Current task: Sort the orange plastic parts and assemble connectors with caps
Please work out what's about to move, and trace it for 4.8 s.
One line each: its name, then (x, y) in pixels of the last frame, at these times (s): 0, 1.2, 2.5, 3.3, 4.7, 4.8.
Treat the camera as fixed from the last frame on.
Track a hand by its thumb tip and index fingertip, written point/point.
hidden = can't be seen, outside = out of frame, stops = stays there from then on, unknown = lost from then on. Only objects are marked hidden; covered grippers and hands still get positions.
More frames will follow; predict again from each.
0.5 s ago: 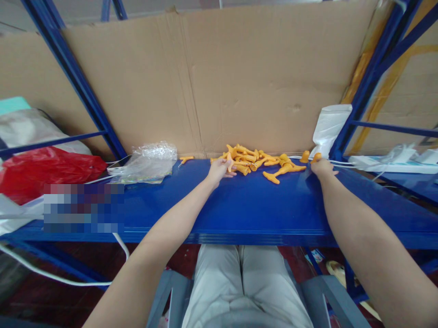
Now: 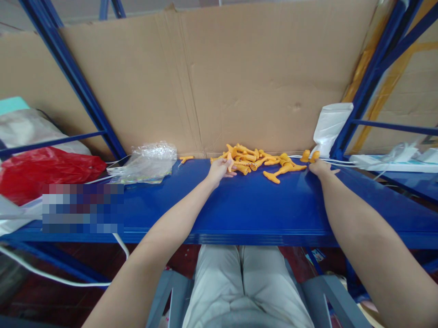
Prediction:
orange T-handle corkscrew: (229, 161) (232, 167) (205, 139) (191, 160) stops
left hand: (231, 160)/(232, 162) (228, 156)/(232, 158) (202, 153)/(203, 155) (188, 165)/(190, 165) (186, 162)/(185, 164) (188, 161)/(185, 164)
right hand: (308, 164)/(308, 159) (234, 169)/(223, 158) (247, 168)/(239, 164) (247, 170)/(241, 168) (247, 170)/(243, 171) (248, 170)/(243, 172)

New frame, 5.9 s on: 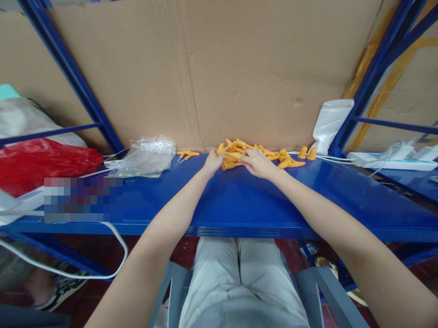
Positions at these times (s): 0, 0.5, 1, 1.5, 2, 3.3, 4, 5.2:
orange T-handle corkscrew: (222, 151) (229, 150) (229, 154) (231, 157) (230, 157) (231, 157) (231, 155) (234, 152)
orange plastic cap: (234, 157) (242, 157) (242, 159) (244, 158) (242, 160) (243, 160) (245, 158) (247, 153)
left hand: (226, 152)/(225, 151) (234, 154)/(230, 152) (237, 155)/(237, 157) (235, 157)/(234, 157) (236, 161)/(233, 157) (234, 161)/(233, 158) (232, 157)/(231, 154) (240, 157)/(234, 161)
right hand: (243, 162)/(237, 163) (247, 161)/(241, 153) (247, 164)/(242, 160) (252, 159)/(247, 155) (246, 163)/(243, 161) (246, 164)/(246, 163) (249, 160)/(246, 157) (248, 164)/(250, 165)

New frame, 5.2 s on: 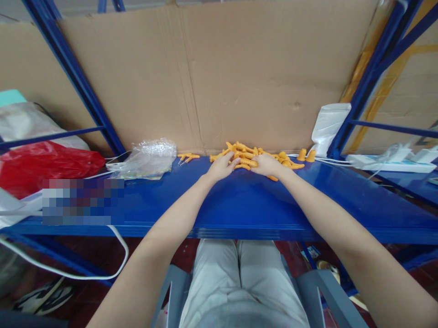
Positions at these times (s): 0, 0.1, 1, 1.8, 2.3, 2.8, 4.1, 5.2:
orange T-handle corkscrew: (234, 155) (234, 155) (234, 154) (231, 157) (231, 156) (231, 156) (223, 155) (224, 154)
orange plastic cap: (246, 156) (246, 156) (247, 155) (246, 158) (245, 156) (247, 155) (260, 152) (310, 159)
left hand: (240, 160)/(234, 164) (240, 159)/(234, 163) (241, 153)/(236, 158) (234, 157)/(233, 157) (233, 156)/(232, 157) (233, 154)/(233, 157) (225, 151)/(224, 155) (226, 151)/(225, 155)
right hand: (248, 166)/(250, 167) (247, 166)/(250, 167) (247, 166)/(249, 165) (249, 161)/(247, 157) (254, 157)/(248, 153) (257, 154)/(250, 152) (263, 154)/(260, 150) (307, 163)/(314, 162)

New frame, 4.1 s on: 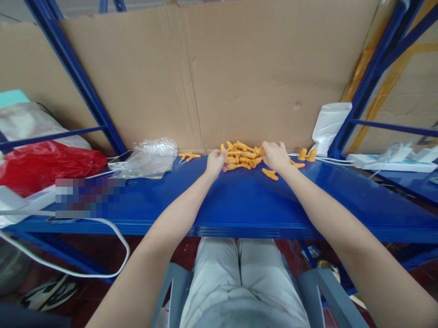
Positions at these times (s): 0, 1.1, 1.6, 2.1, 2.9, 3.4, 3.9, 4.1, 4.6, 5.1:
orange T-handle corkscrew: (224, 154) (225, 153) (225, 154) (226, 156) (230, 160) (236, 155) (238, 155) (237, 154) (224, 144) (194, 155)
orange plastic cap: (261, 151) (311, 158) (306, 158) (302, 158) stops
left hand: (225, 150)/(225, 154) (227, 150)/(225, 155) (227, 151)/(226, 155) (227, 148)/(225, 155) (231, 143)/(228, 154) (238, 154)/(237, 154) (248, 165)/(247, 168) (248, 165)/(247, 167) (225, 152)/(226, 154) (197, 158)/(199, 158)
right hand: (264, 153)/(260, 149) (308, 162)/(314, 161) unknown

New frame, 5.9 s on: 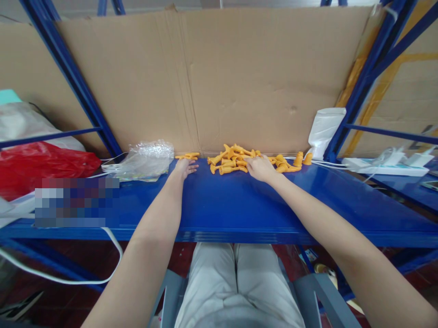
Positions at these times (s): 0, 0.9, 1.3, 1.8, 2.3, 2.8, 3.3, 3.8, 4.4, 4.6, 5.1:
orange T-handle corkscrew: (215, 169) (215, 169) (215, 169) (219, 170) (229, 160) (234, 149) (232, 159) stops
orange plastic cap: (227, 169) (227, 169) (227, 169) (234, 170) (239, 163) (247, 167) (244, 163) (253, 163) stops
left hand: (192, 161)/(195, 155) (197, 170)/(193, 162) (209, 162)/(211, 161) (235, 173)/(237, 169) (242, 165)/(242, 156) (240, 167)/(245, 161) (236, 159)/(237, 155) (233, 160)/(234, 159) (234, 155)/(230, 160) stops
right hand: (248, 164)/(245, 163) (247, 166)/(244, 166) (246, 170)/(243, 171) (245, 172)/(239, 169) (242, 154)/(235, 162) (238, 153)/(237, 159) (239, 163)/(240, 166) (249, 168)/(247, 162) (251, 161)/(248, 157) (248, 164)/(244, 159) (251, 164)/(249, 157)

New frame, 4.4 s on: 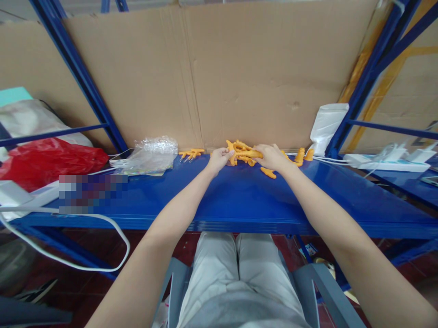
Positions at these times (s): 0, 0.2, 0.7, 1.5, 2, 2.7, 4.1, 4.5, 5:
orange T-handle corkscrew: (234, 155) (234, 155) (234, 155) (233, 156) (233, 155) (220, 151) (225, 153) (227, 156) (230, 157)
orange plastic cap: (253, 154) (251, 158) (253, 156) (251, 159) (253, 158) (275, 143) (309, 156) stops
left hand: (236, 151)/(233, 155) (234, 153)/(232, 154) (234, 153)/(233, 155) (233, 154)/(232, 156) (232, 153)/(233, 154) (221, 147)/(222, 149) (225, 150)/(223, 151) (228, 149)/(225, 152) (234, 143)/(232, 154)
right hand: (253, 157)/(250, 153) (250, 159)/(246, 154) (252, 160)/(251, 153) (250, 162)/(251, 158) (255, 161)/(252, 156) (271, 146)/(275, 144) (308, 156)/(306, 155) (291, 145)/(288, 143) (236, 168)/(226, 157)

